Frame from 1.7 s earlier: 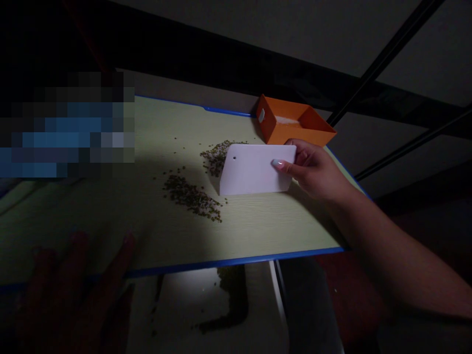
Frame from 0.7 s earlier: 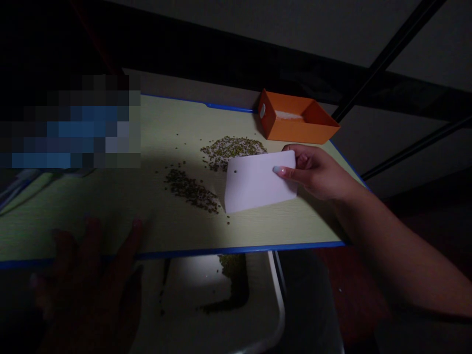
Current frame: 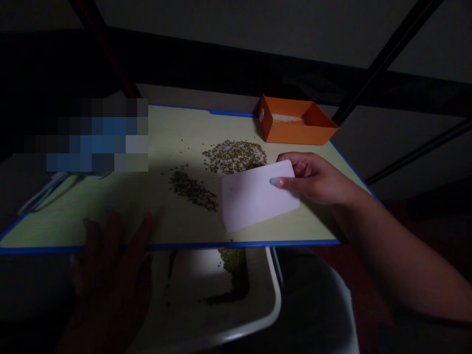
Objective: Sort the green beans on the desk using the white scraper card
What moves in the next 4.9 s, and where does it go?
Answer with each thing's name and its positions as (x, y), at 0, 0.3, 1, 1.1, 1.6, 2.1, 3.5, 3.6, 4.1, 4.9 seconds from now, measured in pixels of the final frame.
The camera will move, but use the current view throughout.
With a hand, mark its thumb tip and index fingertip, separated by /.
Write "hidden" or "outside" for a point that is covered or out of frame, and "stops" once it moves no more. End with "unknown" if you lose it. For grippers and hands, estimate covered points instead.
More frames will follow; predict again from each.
white scraper card: (260, 196) (259, 202) (266, 174) (264, 176) (263, 176) (254, 174) (240, 183) (241, 184) (233, 183) (233, 206)
small pile of green beans: (192, 190) (192, 190) (192, 190) (192, 190) (192, 190) (192, 190) (186, 189) (185, 190) (182, 188) (181, 189)
left hand: (147, 257)/(146, 218) (145, 258)/(146, 219) (147, 270)/(171, 224) (149, 268)/(173, 223) (164, 263)/(191, 220) (155, 266)/(188, 224) (152, 265)/(177, 224) stops
right hand: (268, 191)/(283, 183) (267, 194)/(281, 187) (273, 172)/(283, 163) (270, 175)/(279, 165) (266, 171)/(275, 166) (257, 172)/(274, 165) (247, 183)/(266, 175) (247, 183)/(267, 176) (237, 182)/(257, 175) (241, 199)/(255, 189)

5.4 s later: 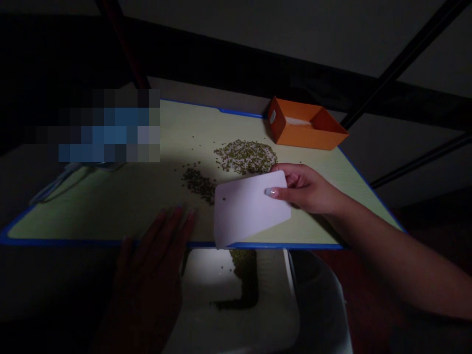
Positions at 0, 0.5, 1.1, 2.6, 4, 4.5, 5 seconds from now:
white scraper card: (251, 206) (276, 175) (269, 184) (276, 165) (263, 187) (273, 189) (307, 175)
right hand: (266, 195)/(274, 190) (283, 172)/(299, 168) (279, 182)/(295, 175) (283, 164)/(300, 162) (277, 181)/(291, 176) (282, 179)/(293, 176) (322, 173)/(333, 165)

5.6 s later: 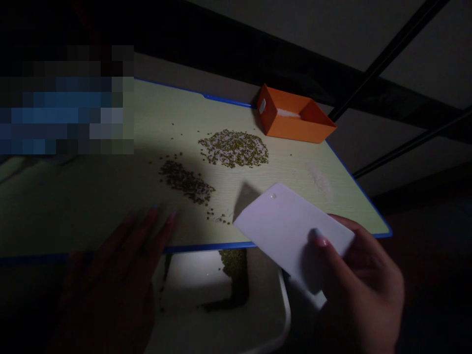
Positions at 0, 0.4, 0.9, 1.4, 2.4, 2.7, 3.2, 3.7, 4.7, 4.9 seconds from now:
white scraper card: (294, 234) (282, 231) (304, 218) (277, 206) (280, 223) (278, 223) (266, 224) (281, 230) (284, 223) (294, 219)
left hand: (159, 271)/(171, 224) (156, 272)/(170, 224) (155, 274)/(170, 225) (157, 274)/(171, 224) (156, 273)/(172, 223) (156, 270)/(171, 223) (149, 271)/(172, 223) (148, 275)/(173, 226) (152, 272)/(170, 223) (148, 273)/(170, 223)
right hand: (314, 236)/(323, 224) (299, 231)/(310, 218) (322, 223)/(331, 211) (295, 206)/(301, 199) (302, 218)/(308, 209) (300, 222)/(306, 211) (288, 221)/(292, 214) (302, 226)/(306, 219) (305, 221)/(311, 209) (311, 215)/(316, 205)

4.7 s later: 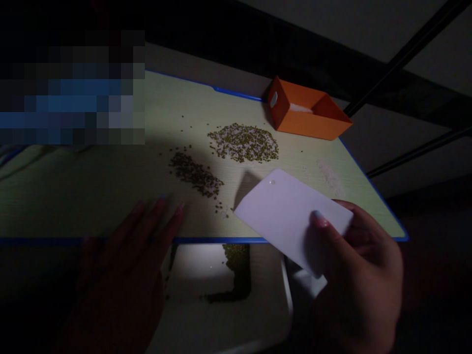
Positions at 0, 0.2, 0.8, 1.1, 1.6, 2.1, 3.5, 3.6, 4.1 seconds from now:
white scraper card: (293, 220) (303, 216) (298, 206) (285, 205) (287, 217) (280, 226) (292, 224) (281, 230) (287, 214)
left hand: (160, 260)/(179, 214) (156, 261)/(179, 214) (163, 260)/(180, 212) (161, 259)/(181, 213) (158, 261)/(180, 215) (151, 262)/(180, 215) stops
right hand: (315, 219)/(321, 207) (323, 213)/(327, 203) (315, 205)/(321, 196) (306, 204)/(312, 197) (312, 217)/(321, 205) (307, 221)/(312, 215) (310, 227)/(318, 212) (302, 229)/(309, 217) (306, 214)/(310, 206)

